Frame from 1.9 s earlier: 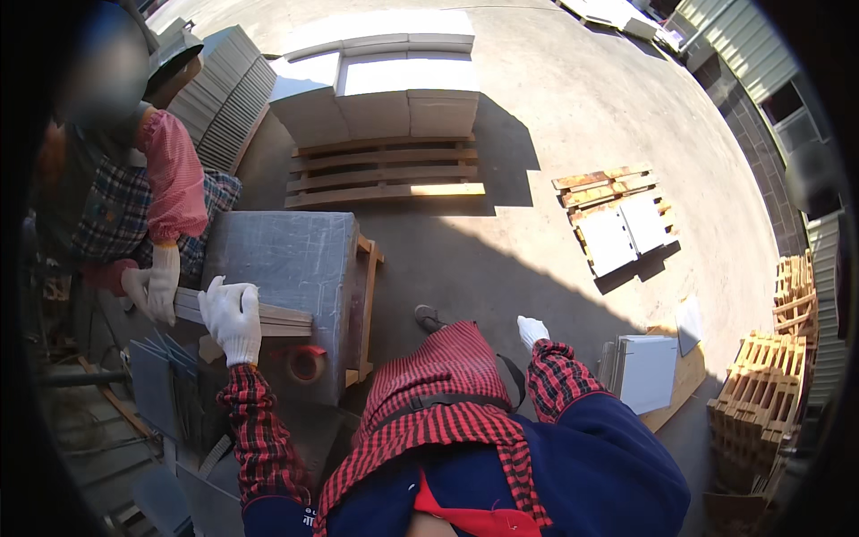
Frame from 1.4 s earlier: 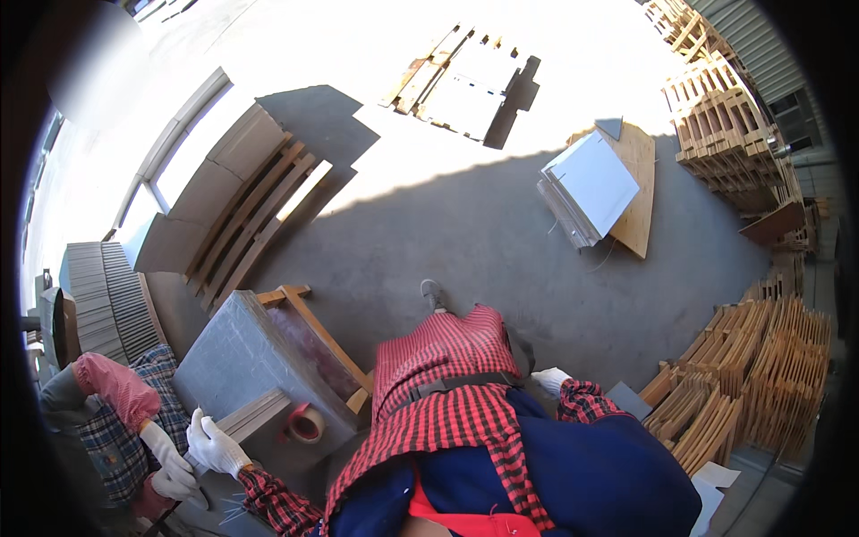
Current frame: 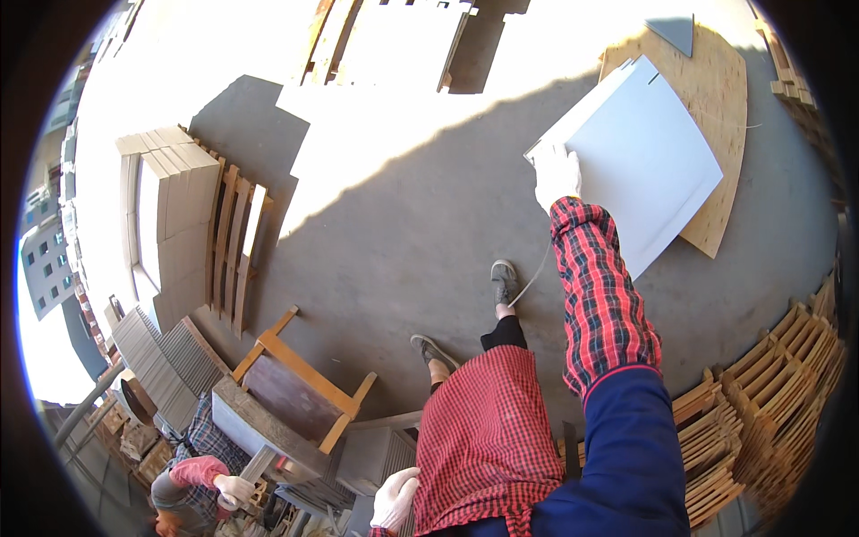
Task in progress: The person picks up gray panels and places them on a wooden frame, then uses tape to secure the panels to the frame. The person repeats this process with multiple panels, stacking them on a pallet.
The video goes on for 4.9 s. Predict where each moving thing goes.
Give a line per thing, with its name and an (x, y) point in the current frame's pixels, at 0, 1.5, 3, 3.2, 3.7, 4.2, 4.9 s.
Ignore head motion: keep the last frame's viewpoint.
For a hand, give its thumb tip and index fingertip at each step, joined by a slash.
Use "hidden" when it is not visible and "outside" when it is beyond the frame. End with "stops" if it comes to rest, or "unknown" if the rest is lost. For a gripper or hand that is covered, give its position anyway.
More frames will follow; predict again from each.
white cardboard box: (638, 158) (682, 169) outside (244, 520) (213, 498) outside outside
red tape dispenser: (288, 467) (288, 467) (288, 467) (288, 467) (297, 453) (277, 495) (277, 495)
left hand: (413, 481)/(416, 472) (433, 456)/(436, 445) (293, 532)/(283, 518) (280, 489)/(284, 479) (294, 450)/(293, 448) (262, 519)/(263, 507) (268, 532)/(264, 523)
right hand: (546, 176)/(541, 154) (584, 221)/(581, 215) (231, 493)/(228, 491) (207, 489)/(205, 486) (186, 476)/(187, 475) (216, 512)/(217, 509) (220, 499)/(221, 494)

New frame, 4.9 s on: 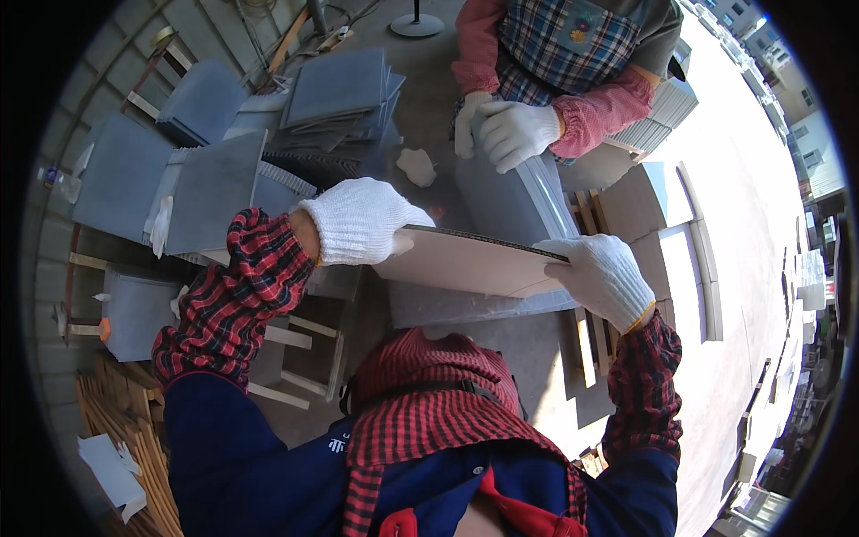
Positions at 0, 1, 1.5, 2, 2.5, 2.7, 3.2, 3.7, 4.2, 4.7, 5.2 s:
white cardboard box: (470, 263) (465, 308) (449, 312) (459, 317) (481, 305) (479, 283) (485, 298) (509, 287) (448, 263) (479, 318) (444, 304)
left hand: (406, 240)/(421, 225) (364, 326)/(376, 266) (367, 270)/(382, 250) (370, 253)/(373, 245) (417, 343)/(430, 256) (418, 321)/(434, 239) (427, 294)/(420, 275) (398, 295)/(381, 259) (376, 300)/(371, 269) (359, 327)/(379, 290) (345, 316)/(366, 286)
right hand: (558, 268)/(553, 255) (550, 306)/(547, 291) (552, 302)/(550, 298) (524, 284)/(537, 287) (535, 276)/(541, 254) (540, 326)/(554, 280) (536, 313)/(553, 299) (593, 314)/(613, 270) (526, 274)/(531, 260) (506, 334)/(510, 320) (445, 316)/(460, 300)

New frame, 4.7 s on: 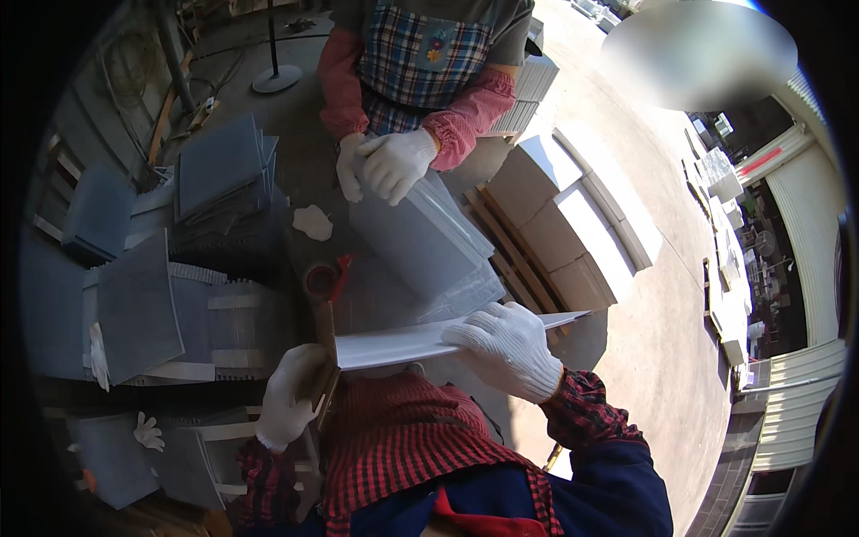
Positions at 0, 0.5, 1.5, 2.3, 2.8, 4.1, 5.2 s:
white cardboard box: (423, 345) (386, 345) (430, 380) (654, 384) (628, 310) (573, 231) (479, 154)
left hand: (320, 394)/(323, 354) (302, 389)/(308, 355) (410, 399)/(427, 379) (631, 411)/(641, 414) (489, 265)/(525, 268) (413, 155)/(408, 170) (341, 82)/(332, 63)
right hand: (452, 349)/(451, 336) (392, 355)/(399, 336) (411, 381)/(423, 344) (631, 467)/(621, 441) (616, 420)/(607, 394) (518, 327)/(528, 317) (468, 264)/(487, 250)

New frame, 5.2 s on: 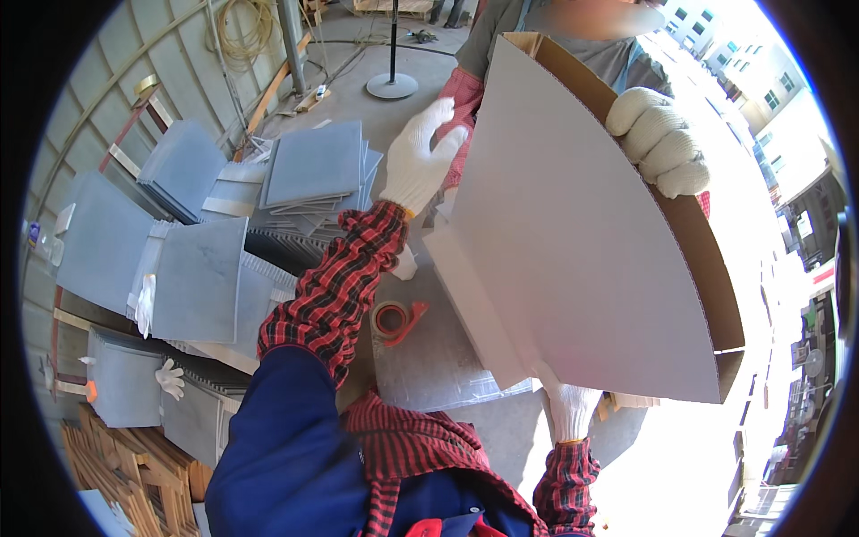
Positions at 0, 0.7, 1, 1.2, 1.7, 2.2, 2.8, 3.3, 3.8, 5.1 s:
white cardboard box: (584, 248) (590, 291) (595, 282) (597, 292) (594, 295) (572, 306) (533, 313) (510, 321) (516, 316) (501, 318)
left hand: (466, 138)/(460, 112) (651, 186)/(622, 176) (650, 180)/(626, 166) (651, 204)/(630, 186) (647, 205)/(613, 199) (639, 214)/(610, 210) (566, 252)/(560, 248) (539, 291)/(532, 290) (522, 289)/(517, 291) (509, 304)/(518, 276)
right hand: (539, 357)/(561, 346) (542, 358)/(567, 349) (546, 356)/(562, 351) (549, 362)/(561, 355) (540, 363)/(553, 357) (658, 326)/(670, 321) (581, 328)/(597, 335) (545, 353)/(559, 354) (553, 337)/(577, 317) (552, 353)/(561, 330)

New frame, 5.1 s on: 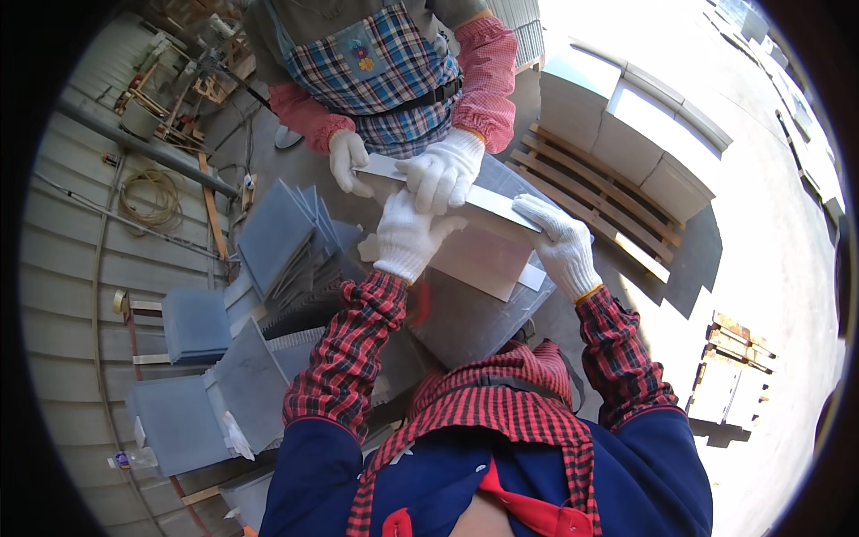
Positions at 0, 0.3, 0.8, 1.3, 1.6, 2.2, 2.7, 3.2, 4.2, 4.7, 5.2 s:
white cardboard box: (472, 235) (473, 233) (462, 235) (458, 231) (444, 228) stops
red tape dispenser: (417, 303) (417, 303) (417, 303) (417, 303) (417, 303) (438, 312) (458, 347) (441, 340) (425, 211) (433, 210) (433, 216)
left hand: (458, 220)/(441, 193) (460, 239)/(456, 212) (500, 250)/(513, 214) (523, 294)/(534, 260) (489, 345)/(490, 330) (407, 390)/(404, 379) (384, 322)/(431, 344) (419, 316)/(444, 307) (364, 174)/(369, 173) (388, 211)/(378, 192) (420, 334)/(430, 327)
right hand: (531, 229)/(519, 204) (531, 235)/(517, 213) (512, 262)/(512, 228) (526, 314)/(529, 296) (451, 318)/(459, 299) (449, 309)/(447, 304) (488, 346)/(480, 307) (492, 344)/(468, 306) (457, 222)/(440, 185) stops

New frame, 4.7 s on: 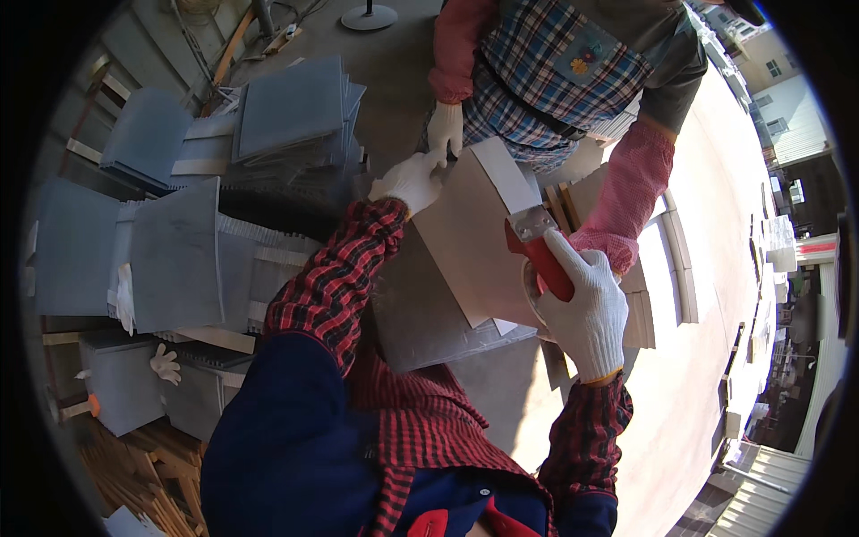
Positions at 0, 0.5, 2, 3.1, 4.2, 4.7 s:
white cardboard box: (481, 235) (481, 235) (496, 260) (495, 261) (464, 222) (485, 234)
red tape dispenser: (541, 255) (532, 268) (591, 393) (588, 355) (423, 341) (423, 341)
left hand: (437, 179)/(439, 154) (377, 307)/(385, 303) (552, 325)/(570, 276) (560, 304)/(575, 291) (525, 302)/(517, 291) (485, 307)/(503, 320)
right hand: (538, 276)/(551, 236) (540, 272)/(550, 237) (561, 375)/(569, 351) (535, 357)/(533, 344) (452, 347)/(457, 340) (550, 268)/(579, 220)

